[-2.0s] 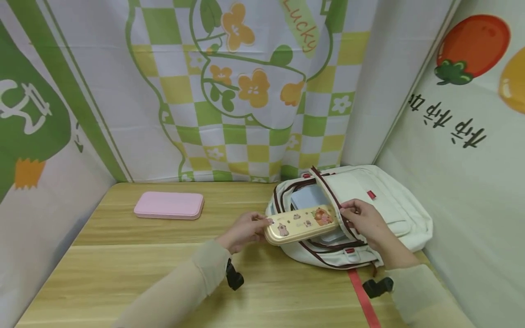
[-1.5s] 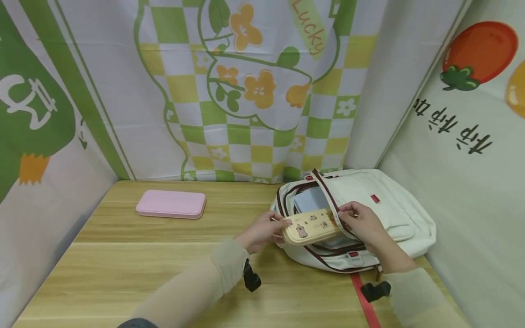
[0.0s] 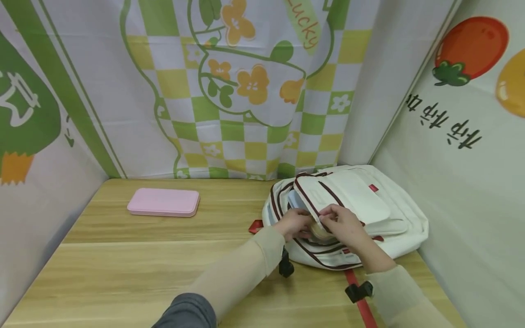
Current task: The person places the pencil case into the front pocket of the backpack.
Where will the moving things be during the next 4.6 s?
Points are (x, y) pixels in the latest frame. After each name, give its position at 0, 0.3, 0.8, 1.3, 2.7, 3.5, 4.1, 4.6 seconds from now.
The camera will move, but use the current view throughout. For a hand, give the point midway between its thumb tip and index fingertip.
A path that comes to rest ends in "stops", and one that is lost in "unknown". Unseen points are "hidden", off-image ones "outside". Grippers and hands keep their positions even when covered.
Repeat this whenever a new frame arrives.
left hand: (317, 217) (316, 217) (297, 208) (255, 192) (138, 178) (134, 197) (146, 202) (144, 204)

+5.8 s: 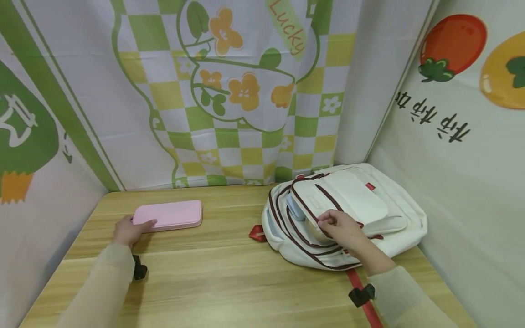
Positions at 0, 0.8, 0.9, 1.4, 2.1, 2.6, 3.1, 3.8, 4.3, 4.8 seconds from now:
pink pencil case: (167, 215) (175, 216) (174, 217) (179, 221) (198, 217) (229, 207) (261, 204) (283, 206) (296, 205) (296, 204)
left hand: (150, 218) (150, 217) (149, 217) (154, 227) (172, 219) (203, 210) (235, 208) (259, 210) (276, 209) (287, 206)
right hand: (321, 221) (321, 222) (321, 221) (323, 219) (328, 214) (333, 211) (333, 211) (332, 212) (331, 213) (328, 215)

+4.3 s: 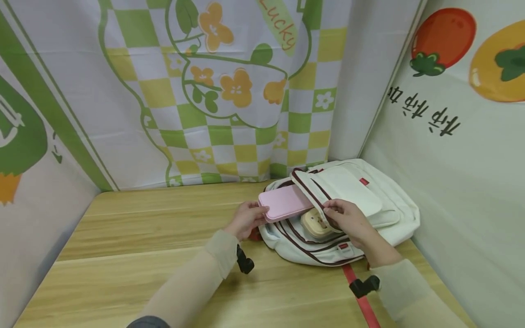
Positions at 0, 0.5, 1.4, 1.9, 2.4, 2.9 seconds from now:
left hand: (271, 205) (282, 203) (293, 200) (293, 197) (273, 203) (255, 223)
right hand: (325, 208) (322, 210) (320, 213) (318, 213) (312, 219) (306, 229)

